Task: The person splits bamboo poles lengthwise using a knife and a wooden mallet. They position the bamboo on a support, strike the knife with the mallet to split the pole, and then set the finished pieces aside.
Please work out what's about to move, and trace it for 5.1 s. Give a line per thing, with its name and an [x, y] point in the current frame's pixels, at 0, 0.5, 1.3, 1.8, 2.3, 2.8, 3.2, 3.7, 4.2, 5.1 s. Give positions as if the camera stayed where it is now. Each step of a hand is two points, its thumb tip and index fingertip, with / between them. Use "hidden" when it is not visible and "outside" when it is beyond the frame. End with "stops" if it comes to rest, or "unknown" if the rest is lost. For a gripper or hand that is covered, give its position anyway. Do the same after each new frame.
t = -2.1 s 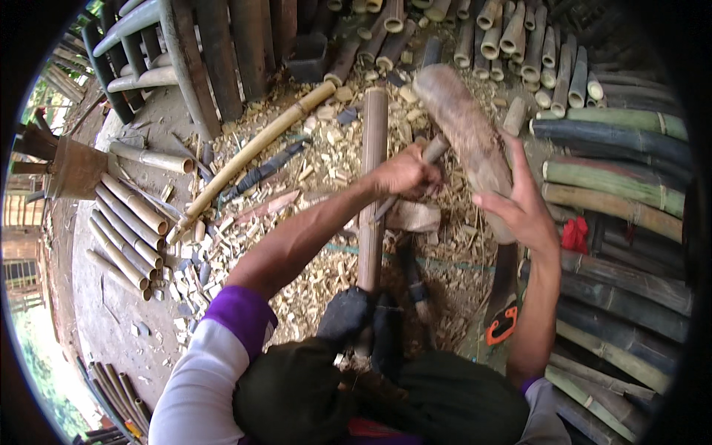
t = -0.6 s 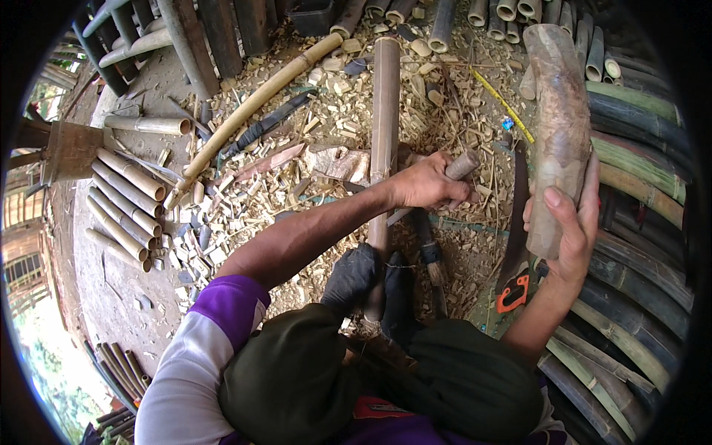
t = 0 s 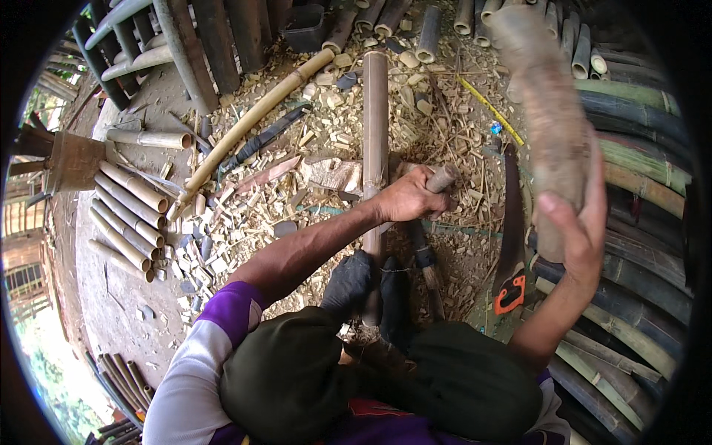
wooden mallet: [553, 128] [524, 154] [513, 155] [512, 157] [466, 148] [561, 135] [523, 143] [520, 137] [381, 44] [465, 93]
wooden-handled chisel: [417, 198] [422, 142] [425, 184] [421, 184] [417, 191] [424, 210] [310, 132] [319, 122] [376, 100] [320, 169]
left hand: [451, 209]/[443, 209] [460, 154]/[447, 155] [454, 194]/[449, 200] [454, 192]/[445, 199] [457, 197]/[445, 199] [436, 227]/[449, 217] [279, 92]/[300, 104] [315, 80]/[326, 98] [398, 81]/[394, 92] [293, 125]/[310, 146]
right hand: [526, 203]/[552, 131] [517, 215]/[547, 148] [507, 211]/[537, 154] [506, 211]/[536, 155] [490, 216]/[506, 137] [545, 194]/[573, 149] [517, 203]/[547, 151] [518, 201]/[549, 138] [424, 96]/[404, 12] [474, 154]/[495, 89]

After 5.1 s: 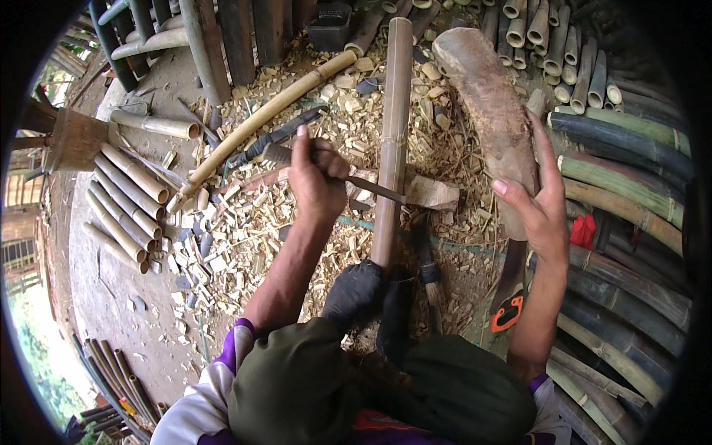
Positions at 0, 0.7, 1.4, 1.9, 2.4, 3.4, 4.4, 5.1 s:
brown bamboo pole: [392, 154] [392, 154] [392, 154] [392, 154] [392, 154] [392, 154] [392, 154] [392, 179]
wooden mallet: [497, 117] [532, 106] [502, 95] [495, 130] [417, 147] [454, 153] [473, 200] [473, 200]
wooden-handled chisel: [336, 176] [372, 179] [336, 189] [335, 220] [392, 216] [383, 203] [348, 211] [315, 236]
thin bamboo strip: hidden hidden hidden hidden hidden hidden [393, 205] [384, 218]
left hand: [312, 126]/[327, 151] [385, 140]/[381, 160] [318, 141]/[324, 160] [318, 176]/[325, 193] [406, 188]/[402, 202] [393, 175]/[393, 189] [345, 175]/[343, 190] [330, 229]/[318, 213]
right hand: [502, 181]/[525, 115] [534, 184]/[564, 93] [520, 192]/[538, 78] [510, 214]/[533, 123] [470, 225]/[487, 122] [472, 214]/[481, 144] [384, 234]/[399, 234] [372, 266]/[386, 266]

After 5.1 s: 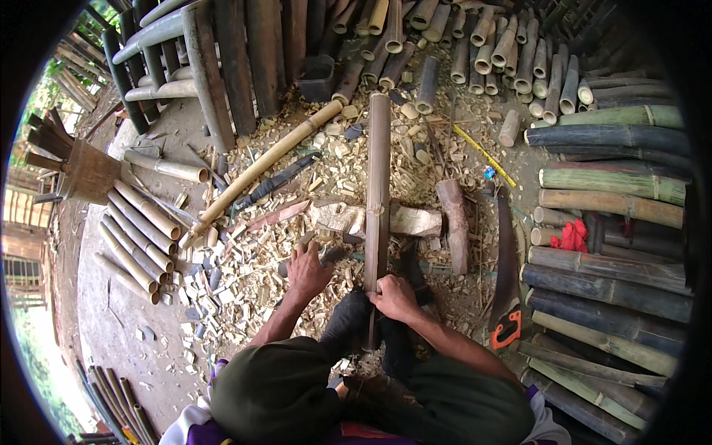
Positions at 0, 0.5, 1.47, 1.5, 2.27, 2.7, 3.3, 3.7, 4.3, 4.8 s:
brown bamboo pole: [377, 211] [378, 210] [377, 218] [377, 219] [377, 194] [372, 200] stops
wooden mallet: [455, 222] [455, 222] [455, 222] [455, 222] [455, 222] [455, 222] [455, 222] [455, 222] [450, 216] [470, 220]
wooden-handled chisel: [311, 265] [310, 272] [310, 272] [310, 272] [310, 272] [310, 272] [310, 272] [310, 272] [297, 246] [434, 183]
thin bamboo strip: [376, 250] [383, 243] [381, 241] [381, 242] [385, 238] [442, 211] [255, 180] [157, 166] [139, 167] [139, 167]
left hand: [327, 263]/[316, 249] [380, 259]/[372, 261] [379, 252]/[382, 259] [379, 253]/[382, 260] [378, 191]/[386, 203] [452, 218]/[448, 221] [269, 183]/[276, 188] [165, 161]/[164, 160] [307, 247]/[302, 243] [456, 191]/[445, 195]
right hand: [368, 295]/[381, 294] [371, 308]/[372, 303] [367, 319]/[364, 308] [367, 320]/[364, 309] [371, 321]/[380, 323] [369, 350]/[381, 345] [403, 278]/[409, 273] [389, 302]/[398, 298] [449, 234]/[473, 215] [466, 233]/[482, 212]

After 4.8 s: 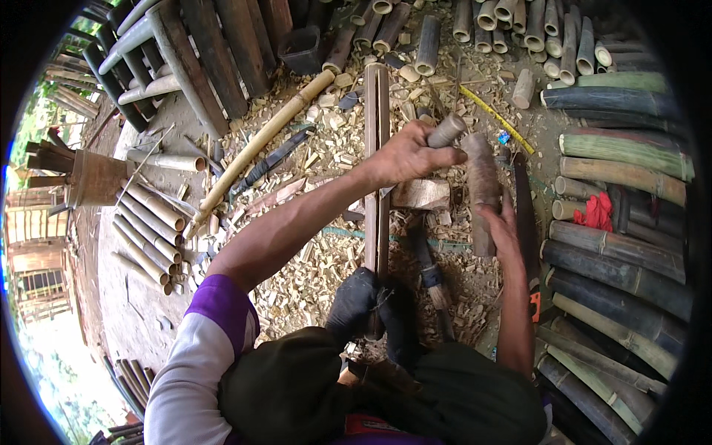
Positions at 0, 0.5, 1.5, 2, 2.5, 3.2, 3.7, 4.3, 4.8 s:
brown bamboo pole: [377, 195] [377, 195] [377, 195] [377, 195] [377, 195] [377, 195] [377, 195] [377, 195] [370, 228]
wooden mallet: [483, 191] [568, 156] [518, 153] [458, 142] [305, 116] [335, 143] [492, 190] [492, 202] [492, 202]
wooden-handled chisel: [423, 151] [423, 164] [377, 198] [334, 163] [365, 164] [371, 182] [447, 223] [473, 207] [473, 207]
curved-blade knife: [429, 274] [429, 274] [429, 274] [429, 274] [429, 274] [429, 274] [429, 274] [429, 273] [431, 255]
left hand: [460, 160]/[448, 164] [454, 178]/[433, 179] [403, 208]/[405, 200] [343, 132]/[356, 151] [377, 149]/[383, 153] [399, 188]/[398, 186] [440, 263]/[475, 251] [382, 225]/[358, 211] [389, 267]/[367, 251]
right hand: [479, 206]/[497, 183] [552, 191]/[583, 148] [507, 207]/[543, 130] [454, 205]/[489, 101] [386, 181]/[309, 82] [393, 203]/[365, 108] [474, 218]/[482, 193] [434, 254]/[449, 234] [433, 260]/[428, 245]

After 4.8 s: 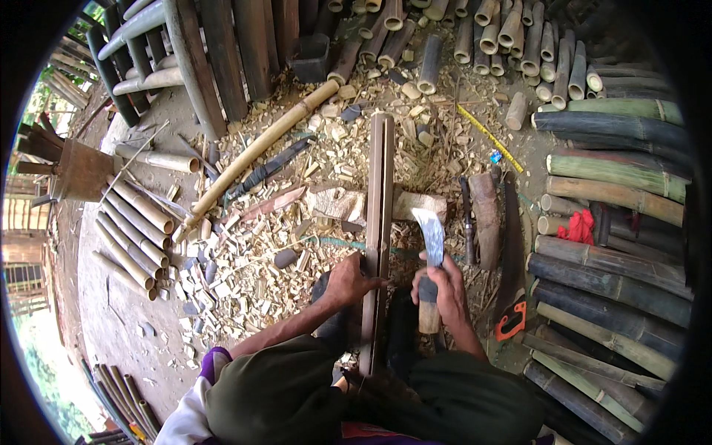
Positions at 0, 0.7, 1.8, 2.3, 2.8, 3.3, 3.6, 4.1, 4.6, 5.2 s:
brown bamboo pole: [378, 239] [370, 233] [371, 226] [372, 230] [375, 230] [375, 225] [371, 225] [375, 225] [378, 230] [381, 228]
curved-blade knife: [431, 267] [403, 256] [422, 195] [403, 248] [395, 251] [394, 221] [394, 204] [416, 210] [407, 256] [406, 219]
left hand: [387, 278]/[365, 261] [390, 248]/[377, 244] [391, 252]/[379, 242] [391, 257]/[376, 248] [394, 257]/[373, 250] [390, 255]/[370, 248] [391, 257]/[368, 252] [389, 260]/[375, 250] [395, 256]/[367, 248] [392, 256]/[366, 248]
right hand: [433, 272]/[428, 257] [411, 245]/[398, 239] [425, 183]/[415, 175] [408, 263]/[408, 236] [398, 265]/[403, 234] [396, 219]/[403, 203] [398, 199]/[404, 184] [416, 194]/[409, 184] [410, 243]/[405, 241] [406, 202]/[400, 197]

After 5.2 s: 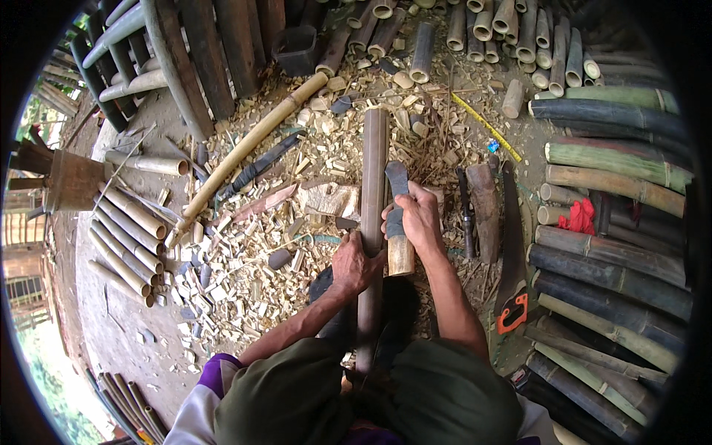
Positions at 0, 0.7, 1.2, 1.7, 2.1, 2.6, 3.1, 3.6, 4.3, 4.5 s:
brown bamboo pole: [373, 228] [372, 228] [374, 231] [372, 208] stops
curved-blade knife: [398, 217] [399, 160] [401, 209] [408, 270] [402, 269] [397, 238] [400, 205] [406, 219] [411, 122] [425, 204]
left hand: [386, 252]/[359, 245] [387, 253]/[361, 245] [385, 265]/[371, 247] [384, 256]/[366, 249] [381, 265]/[365, 261] [381, 266]/[364, 261] [381, 267]/[365, 263] [383, 255]/[371, 243] [384, 257]/[371, 247] [385, 256]/[374, 237]
right hand: [398, 197]/[392, 192] [398, 144]/[393, 138] [401, 199]/[396, 193] [409, 253]/[401, 250] [403, 251]/[392, 244] [397, 219]/[390, 220] [402, 182]/[392, 181] [407, 195]/[396, 192] [411, 103]/[404, 104] [420, 182]/[410, 176]

